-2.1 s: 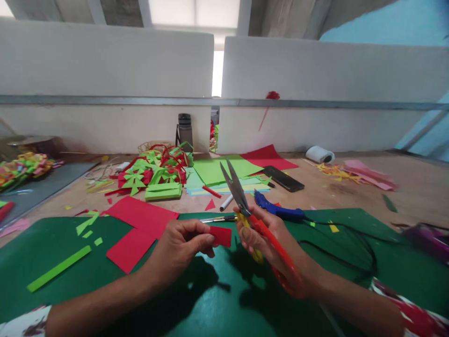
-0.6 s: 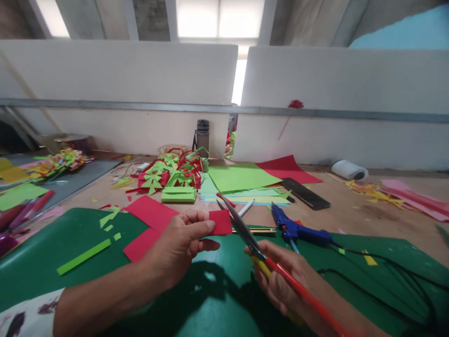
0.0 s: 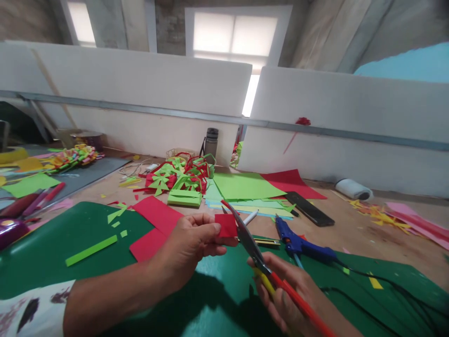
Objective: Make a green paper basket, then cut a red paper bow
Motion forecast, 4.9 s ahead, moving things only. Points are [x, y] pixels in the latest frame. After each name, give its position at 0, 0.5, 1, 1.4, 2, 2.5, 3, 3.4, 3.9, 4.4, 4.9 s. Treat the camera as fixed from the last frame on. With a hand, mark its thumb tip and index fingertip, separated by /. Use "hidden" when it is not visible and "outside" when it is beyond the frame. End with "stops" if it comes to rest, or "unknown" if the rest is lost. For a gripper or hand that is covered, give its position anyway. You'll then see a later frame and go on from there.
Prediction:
right hand: [270, 288]/[245, 266] [269, 285]/[243, 267] [265, 285]/[241, 271] [264, 285]/[241, 271] [263, 285]/[241, 270] [274, 291]/[243, 272] [265, 289]/[241, 270] [264, 288]/[241, 269] [262, 286]/[239, 269] [259, 287]/[243, 277] [261, 289]/[240, 272]

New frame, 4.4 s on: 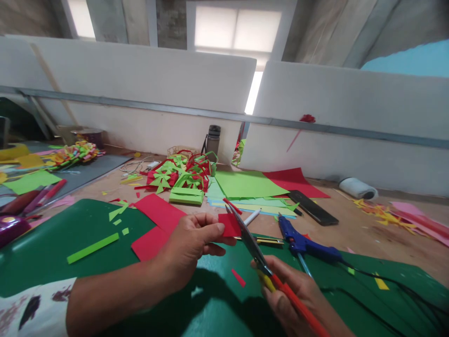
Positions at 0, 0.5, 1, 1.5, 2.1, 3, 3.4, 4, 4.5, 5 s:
scissors with red and yellow handles: [267, 271] [269, 273] [271, 274] [271, 274] [273, 277] [273, 279] [272, 278] [262, 258] [251, 272] [251, 261]
small folded red paper piece: [229, 226] [228, 227] [227, 226] [227, 226] [225, 227] [224, 228] [224, 227] [229, 229] [237, 260] [235, 256]
left hand: [231, 226]/[222, 232] [230, 225]/[222, 230] [226, 223]/[221, 228] [228, 224]/[221, 228] [225, 222]/[217, 226] [224, 223]/[217, 227] [225, 224]/[217, 228] [227, 225]/[219, 232] [237, 261]/[226, 257] [236, 260]/[225, 254]
right hand: [265, 289]/[247, 277] [268, 291]/[244, 272] [271, 294]/[249, 284] [269, 294]/[249, 284] [271, 294]/[252, 288] [269, 298]/[251, 290] [268, 296]/[249, 289] [254, 272]/[249, 250] [246, 258]/[241, 248] [242, 269]/[241, 271]

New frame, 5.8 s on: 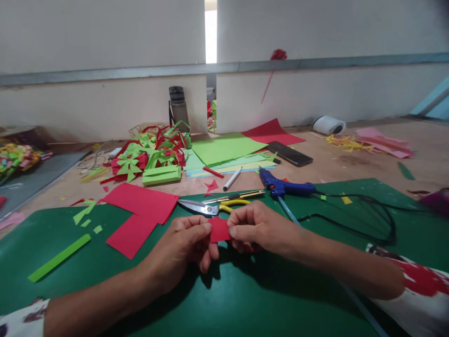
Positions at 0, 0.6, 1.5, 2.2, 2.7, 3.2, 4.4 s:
scissors with red and yellow handles: [223, 214] [223, 214] [225, 216] [238, 209] [237, 221] [236, 220] [233, 222]
small folded red paper piece: [219, 230] [219, 229] [198, 201] [172, 180] [180, 187] [183, 189] [183, 191]
left hand: [215, 224]/[211, 238] [214, 222]/[212, 236] [203, 201]/[191, 208] [175, 178]/[174, 185] [183, 184]/[174, 193] [185, 186]/[182, 193] [185, 188]/[185, 192]
right hand: [228, 235]/[234, 240] [227, 227]/[234, 238] [242, 224]/[226, 206] [236, 218]/[223, 209] [236, 244]/[223, 222] [234, 245]/[221, 223] [236, 245]/[221, 227]

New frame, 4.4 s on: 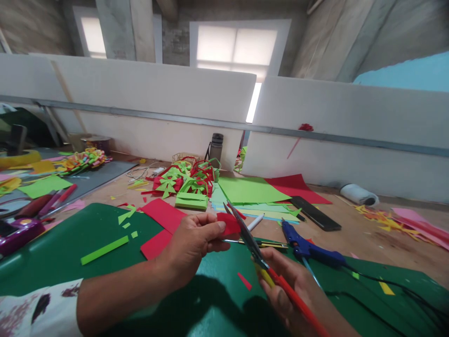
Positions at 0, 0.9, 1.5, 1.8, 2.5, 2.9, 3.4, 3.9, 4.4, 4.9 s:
scissors with red and yellow handles: [265, 266] [266, 268] [267, 269] [268, 269] [267, 268] [268, 268] [269, 254] [256, 279] [269, 277] [269, 277]
small folded red paper piece: [228, 225] [228, 225] [226, 227] [225, 227] [223, 228] [222, 228] [223, 227] [241, 253] [245, 260] [250, 272]
left hand: [233, 223]/[226, 226] [231, 224]/[226, 228] [230, 225]/[222, 228] [228, 228]/[222, 229] [227, 229]/[222, 231] [226, 230]/[223, 231] [229, 229]/[222, 232] [239, 250]/[234, 258] [240, 258]/[242, 269] [248, 265]/[251, 279]
right hand: [274, 285]/[249, 269] [269, 286]/[249, 271] [268, 288]/[251, 274] [267, 288]/[252, 276] [267, 292]/[256, 280] [264, 289]/[256, 281] [257, 269]/[253, 257] [256, 284]/[246, 273] [250, 275]/[247, 270] [258, 270]/[257, 284]

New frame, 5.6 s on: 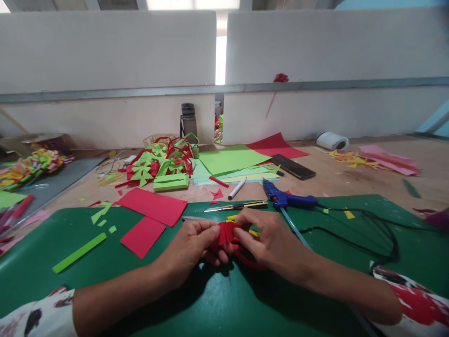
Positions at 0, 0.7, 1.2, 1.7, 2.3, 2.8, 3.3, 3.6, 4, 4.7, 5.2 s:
scissors with red and yellow handles: [239, 234] [239, 234] [239, 234] [235, 235] [232, 235] [246, 199] [251, 211] [249, 211] [251, 212] [253, 216] [251, 217]
small folded red paper piece: [226, 235] [227, 240] [226, 236] [209, 218] [188, 194] [179, 168] [188, 165] [193, 171] [190, 173] [193, 177] [193, 177]
left hand: [226, 227]/[232, 242] [233, 235]/[228, 226] [231, 237]/[234, 233] [212, 219]/[213, 215] [190, 193]/[184, 195] [182, 167]/[174, 168] [186, 164]/[185, 162] [192, 168]/[190, 169] [190, 172]/[187, 169] [194, 173]/[185, 171] [196, 175]/[187, 179]
right hand: [237, 229]/[235, 233] [234, 231]/[236, 240] [228, 226]/[229, 233] [239, 225]/[240, 226] [237, 239]/[230, 220] [251, 209]/[245, 218] [250, 234]/[238, 214] [255, 238]/[236, 217] [251, 227]/[238, 221] [248, 242]/[239, 222] [249, 241]/[236, 221]

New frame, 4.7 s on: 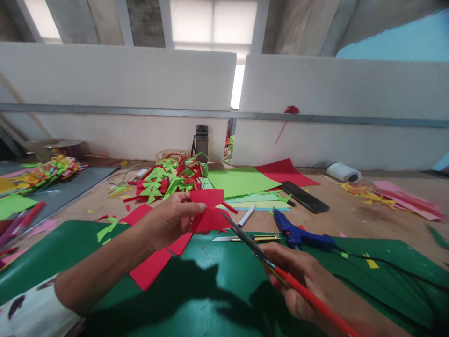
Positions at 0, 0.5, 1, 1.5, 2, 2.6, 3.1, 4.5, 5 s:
left hand: [212, 207]/[201, 202] [214, 210]/[205, 213] [216, 212]/[209, 214] [216, 213]/[209, 214] [217, 214]/[211, 215] [215, 213]/[209, 212] [218, 213]/[211, 210] [215, 211]/[208, 209] [216, 212]/[212, 207]
right hand: [264, 293]/[251, 262] [266, 292]/[249, 261] [274, 302]/[251, 265] [272, 300]/[249, 265] [266, 291]/[249, 266] [277, 297]/[250, 268] [279, 299]/[251, 269] [277, 297]/[249, 262] [273, 301]/[249, 266]

